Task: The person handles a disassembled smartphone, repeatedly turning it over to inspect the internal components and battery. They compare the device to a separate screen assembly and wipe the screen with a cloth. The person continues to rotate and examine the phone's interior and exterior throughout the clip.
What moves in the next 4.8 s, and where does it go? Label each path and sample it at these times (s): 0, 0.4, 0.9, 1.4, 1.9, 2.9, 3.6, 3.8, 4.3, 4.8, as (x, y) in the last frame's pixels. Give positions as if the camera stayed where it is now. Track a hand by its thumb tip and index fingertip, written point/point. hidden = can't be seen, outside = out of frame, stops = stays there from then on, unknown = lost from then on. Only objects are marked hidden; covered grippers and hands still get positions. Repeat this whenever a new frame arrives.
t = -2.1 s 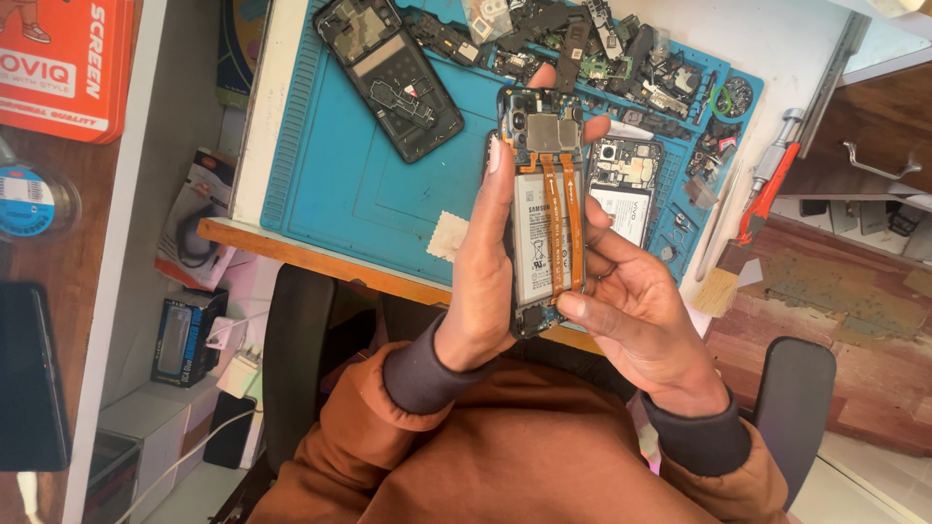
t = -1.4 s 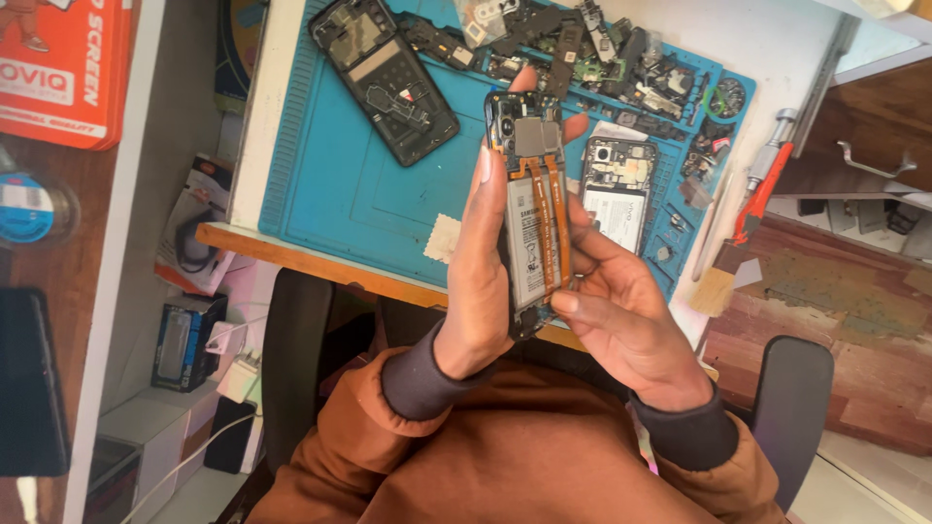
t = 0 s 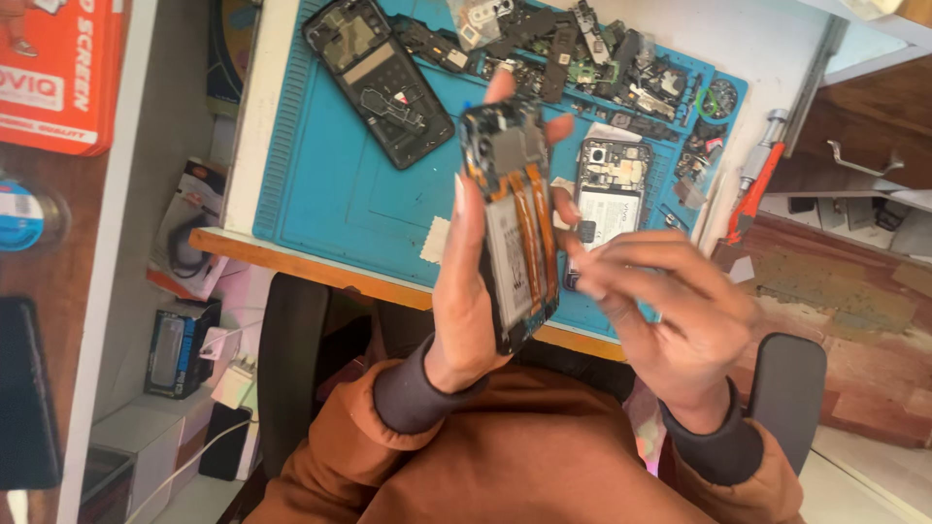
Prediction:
opened smartphone body with battery and orange flex cables: (511, 221) (553, 248) (556, 240) (557, 228) (539, 253) (557, 259) (542, 249) stops
left hand: (448, 178)/(488, 94) (516, 246)/(560, 121) (528, 255)/(568, 125) (530, 243)/(567, 120) (491, 235)/(548, 113) (598, 322)/(531, 134) (585, 303)/(567, 142) (586, 308)/(567, 127) (583, 310)/(574, 129) (585, 313)/(582, 137)
right hand: (581, 273)/(589, 256) (572, 267)/(590, 237) (573, 258)/(582, 241) (573, 261)/(574, 234) (581, 260)/(570, 226) (593, 270)/(590, 232) (591, 278)/(590, 233) (595, 273)/(593, 246) (591, 277)/(589, 249) (593, 280)/(589, 252)

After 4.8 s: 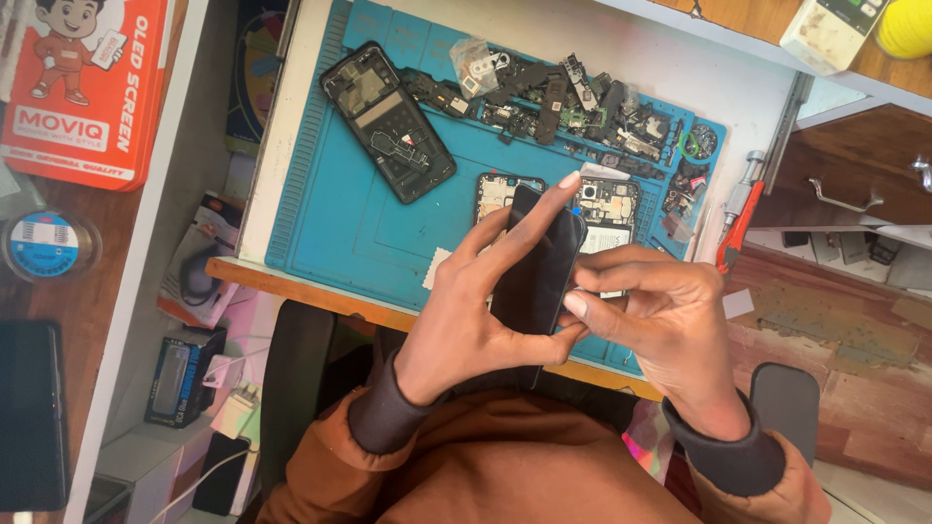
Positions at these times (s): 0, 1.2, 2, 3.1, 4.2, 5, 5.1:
opened smartphone body with battery and orange flex cables: (536, 282) (534, 282) (536, 284) (532, 283) (536, 274) (529, 256) (530, 244)
left hand: (575, 336)/(566, 177) (575, 336)/(567, 183) (576, 339)/(567, 197) (578, 332)/(561, 188) (580, 325)/(486, 156) (526, 265)/(457, 147) (513, 239)/(466, 179)
right hand: (583, 306)/(579, 280) (577, 305)/(576, 286) (582, 306)/(580, 284) (582, 303)/(578, 278) (597, 259)/(576, 242) (547, 329)/(538, 253) (530, 320)/(543, 261)

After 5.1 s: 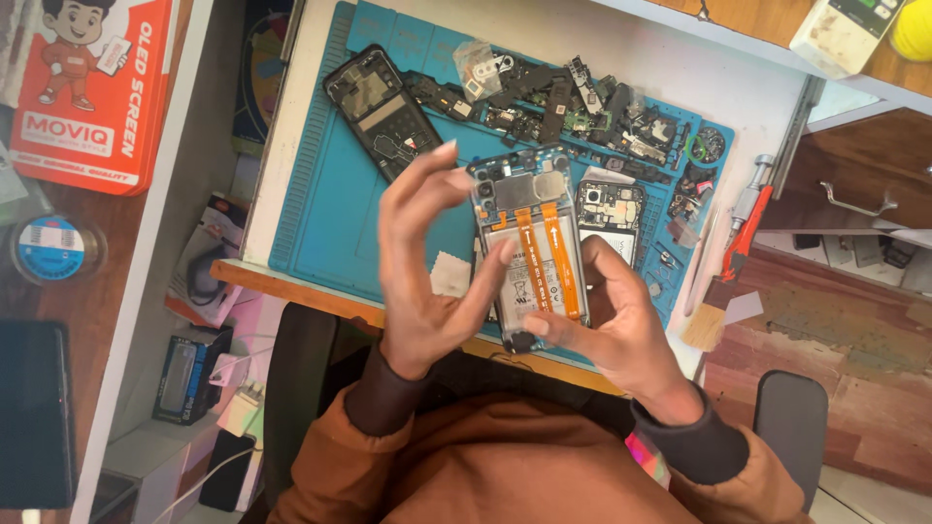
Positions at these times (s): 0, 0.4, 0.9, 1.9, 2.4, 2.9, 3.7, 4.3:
opened smartphone body with battery and orange flex cables: (530, 247) (534, 235) (532, 234) (556, 203) (567, 198) (566, 201) (539, 214) (542, 218)
left hand: (512, 244)/(464, 185) (498, 229)/(496, 208) (492, 210)/(487, 201) (538, 285)/(538, 263) (540, 298)/(528, 282) (541, 289)/(555, 257) (526, 287)/(562, 278) (526, 290)/(556, 285)
right hand: (530, 324)/(544, 265) (529, 310)/(551, 269) (531, 312)/(555, 274) (569, 264)/(568, 241) (593, 250)/(580, 230) (591, 256)/(582, 237) (571, 261)/(558, 242) (584, 258)/(564, 241)

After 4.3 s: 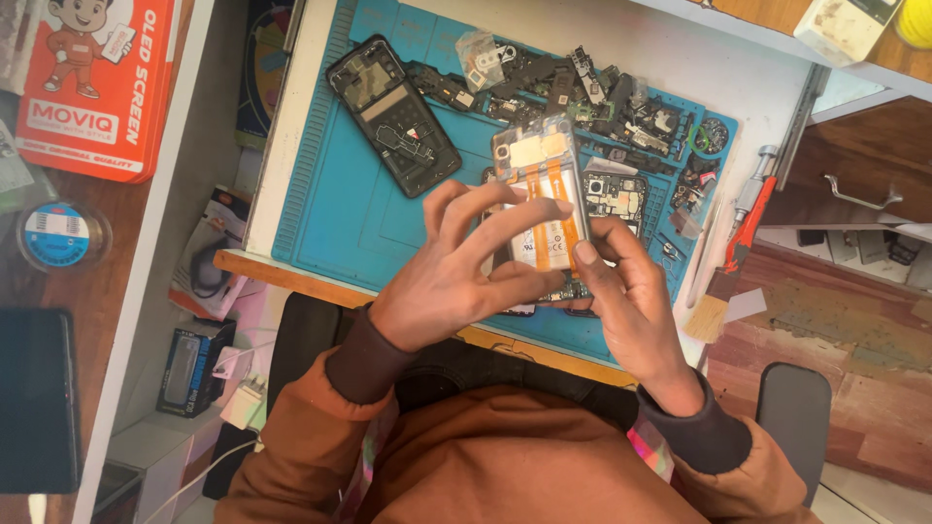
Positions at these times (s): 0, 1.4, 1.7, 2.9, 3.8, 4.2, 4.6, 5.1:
opened smartphone body with battery and orange flex cables: (545, 210) (592, 169) (610, 168) (628, 192) (514, 224) (520, 239) (538, 277) (528, 290)
left hand: (528, 282)/(558, 277) (541, 271)/(539, 250) (547, 265)/(541, 247) (523, 261)/(528, 239) (550, 246)/(486, 118) (545, 295)/(508, 143) (549, 359)/(548, 201) (529, 371)/(537, 223)
right hand: (586, 250)/(566, 234) (608, 245)/(597, 225) (602, 252)/(602, 230) (582, 271)/(593, 237) (531, 303)/(539, 245) (528, 335)/(544, 218) (529, 353)/(542, 239) (512, 370)/(606, 253)

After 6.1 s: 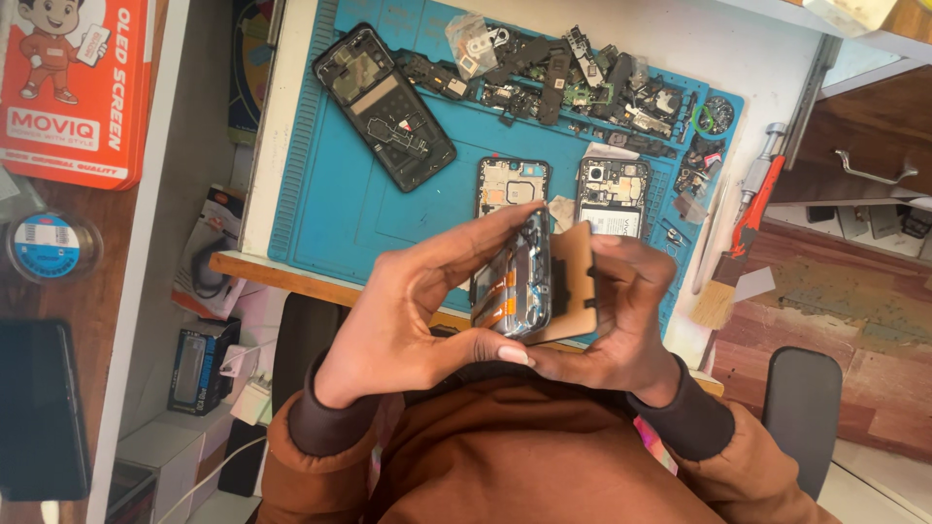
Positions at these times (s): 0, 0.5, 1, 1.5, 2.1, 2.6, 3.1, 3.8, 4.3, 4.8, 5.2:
opened smartphone body with battery and orange flex cables: (514, 279) (471, 249) (434, 261) (487, 258) (506, 247) (506, 249) (485, 252) (478, 332) (490, 289) (431, 272) (416, 278)
phone screen panel with copper-colored back: (568, 284) (588, 269) (629, 220) (637, 225) (624, 242) (626, 245) (657, 277) (722, 359) (692, 321) (583, 295) (558, 262)
left hand: (516, 356)/(517, 207) (481, 325)/(462, 157) (439, 221)/(410, 135) (578, 344)/(576, 257) (595, 324)/(611, 283) (611, 338)/(614, 283) (618, 351)/(623, 306) (691, 451)/(677, 442) (671, 409)/(663, 378) (544, 291)/(548, 278) (545, 273)/(543, 276)
right hand: (526, 358)/(600, 246) (572, 327)/(658, 187) (704, 224)/(614, 165) (724, 229)/(625, 161) (702, 221)/(588, 186) (713, 221)/(614, 183) (760, 250)/(642, 192) (872, 349)/(690, 223) (805, 298)/(647, 225) (648, 263)/(549, 243) (667, 252)/(695, 222)

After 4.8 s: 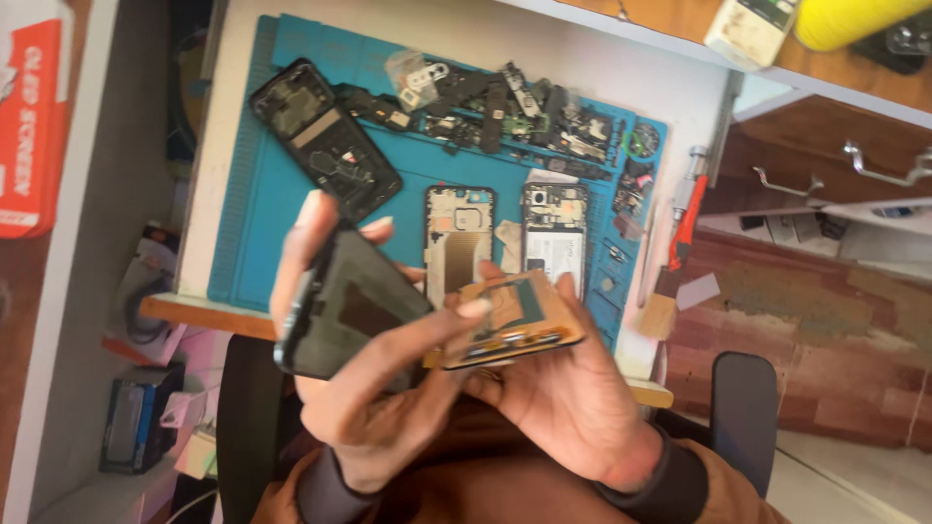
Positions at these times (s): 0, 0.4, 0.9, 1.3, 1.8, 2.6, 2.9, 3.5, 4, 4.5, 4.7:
opened smartphone body with battery and orange flex cables: (354, 309) (339, 316) (340, 283) (360, 293) (373, 310) (354, 270) (351, 269) (341, 311) (319, 338) (299, 357) (306, 367)
phone screen panel with copper-colored back: (510, 316) (479, 288) (478, 280) (466, 283) (441, 276) (495, 302) (493, 302) (462, 279) (455, 291) (440, 305) (446, 310)
brush with red handle: (681, 237) (681, 237) (682, 252) (795, 297) (621, 419) (748, 424) (755, 436) (668, 465) (707, 204) (659, 216) (661, 210)
left hand: (470, 317)/(467, 305) (469, 299)/(464, 304) (458, 283)/(468, 287) (467, 300)/(465, 286) (439, 307)/(447, 290) (456, 283)/(468, 299) (459, 283)/(466, 301) (464, 293)/(456, 305) (444, 291)/(445, 331) (460, 321)/(256, 281) (474, 344)/(219, 331)
right hand: (570, 280)/(481, 267) (594, 265)/(616, 235) (657, 300)/(689, 290) (703, 303)/(756, 282) (556, 320)/(558, 325) (646, 365)/(701, 354) (655, 394)/(712, 369) (566, 416)/(630, 391) (658, 275)/(668, 262) (622, 268)/(636, 279) (631, 254)/(657, 249)

